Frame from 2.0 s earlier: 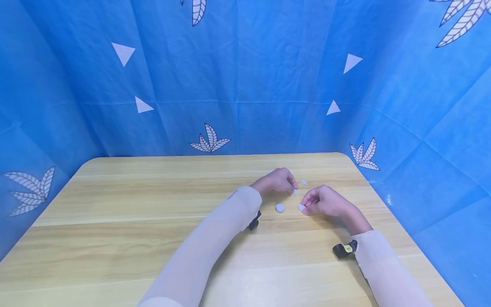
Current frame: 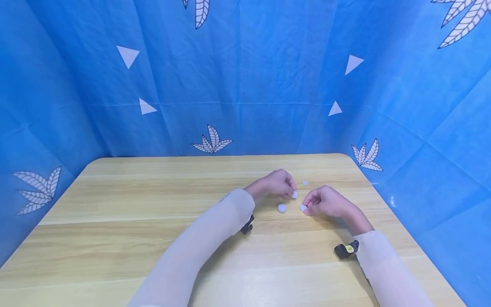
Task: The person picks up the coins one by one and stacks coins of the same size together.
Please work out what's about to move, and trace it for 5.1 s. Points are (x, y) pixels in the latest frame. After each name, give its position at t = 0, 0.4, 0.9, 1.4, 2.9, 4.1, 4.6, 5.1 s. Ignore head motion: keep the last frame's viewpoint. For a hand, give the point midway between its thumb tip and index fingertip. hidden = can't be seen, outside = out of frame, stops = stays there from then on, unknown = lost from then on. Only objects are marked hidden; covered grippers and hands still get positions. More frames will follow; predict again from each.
medium silver coin: (295, 194) (296, 199) (300, 204) (303, 207) stops
left hand: (292, 194) (292, 198) (297, 203) (298, 206) (297, 210) (287, 197) (271, 181) (270, 175)

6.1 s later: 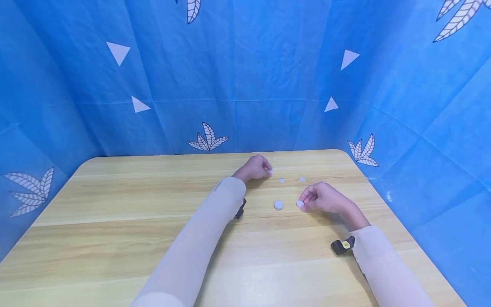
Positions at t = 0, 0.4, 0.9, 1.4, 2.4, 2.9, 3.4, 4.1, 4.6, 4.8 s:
small silver coin: (270, 172) (270, 174) (267, 178) (262, 183) (257, 197) (257, 201) (256, 204) stops
left hand: (268, 173) (268, 175) (265, 178) (260, 184) (254, 198) (253, 202) (253, 205) stops

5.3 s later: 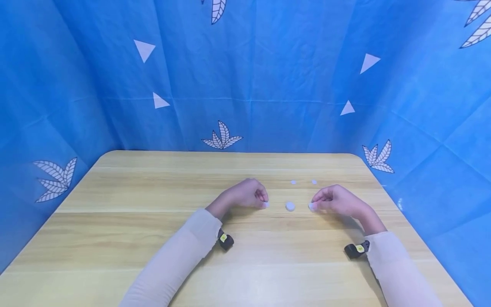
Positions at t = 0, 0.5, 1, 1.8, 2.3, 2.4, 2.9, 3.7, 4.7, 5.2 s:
small silver coin: (314, 182) (314, 182) (314, 182) (313, 184) (313, 184) (313, 183) (319, 186) (308, 187) (282, 195) (275, 200)
right hand: (311, 206) (315, 193) (317, 184) (310, 185) (311, 184) (312, 184) (317, 187) (307, 188) (281, 196) (274, 200)

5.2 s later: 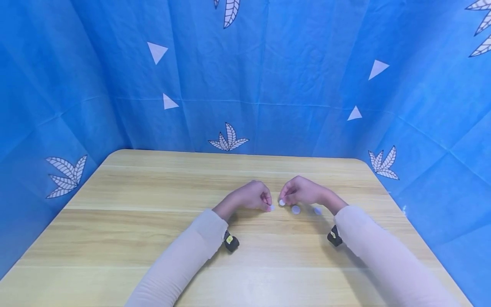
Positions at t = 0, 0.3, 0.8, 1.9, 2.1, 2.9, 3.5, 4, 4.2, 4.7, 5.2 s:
small silver coin: (282, 202) (280, 204) (275, 205) (273, 207) stops
right hand: (280, 202) (278, 204) (277, 204) (273, 206) (273, 205) (273, 203) (275, 202) (283, 189) (286, 185) (293, 182) (298, 184)

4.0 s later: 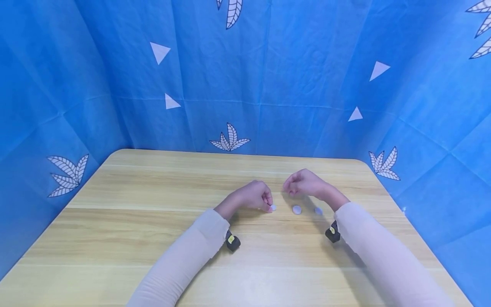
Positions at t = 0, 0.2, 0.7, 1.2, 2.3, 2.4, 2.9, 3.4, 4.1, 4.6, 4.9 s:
small silver coin: hidden hidden hidden hidden (302, 186) (302, 186) (302, 185) (300, 188) (293, 192) (286, 196) (283, 200)
right hand: (284, 189) (287, 185) (294, 183) (299, 185) (300, 188) (300, 188) (301, 186) (300, 188) (291, 191) (285, 196) (281, 200)

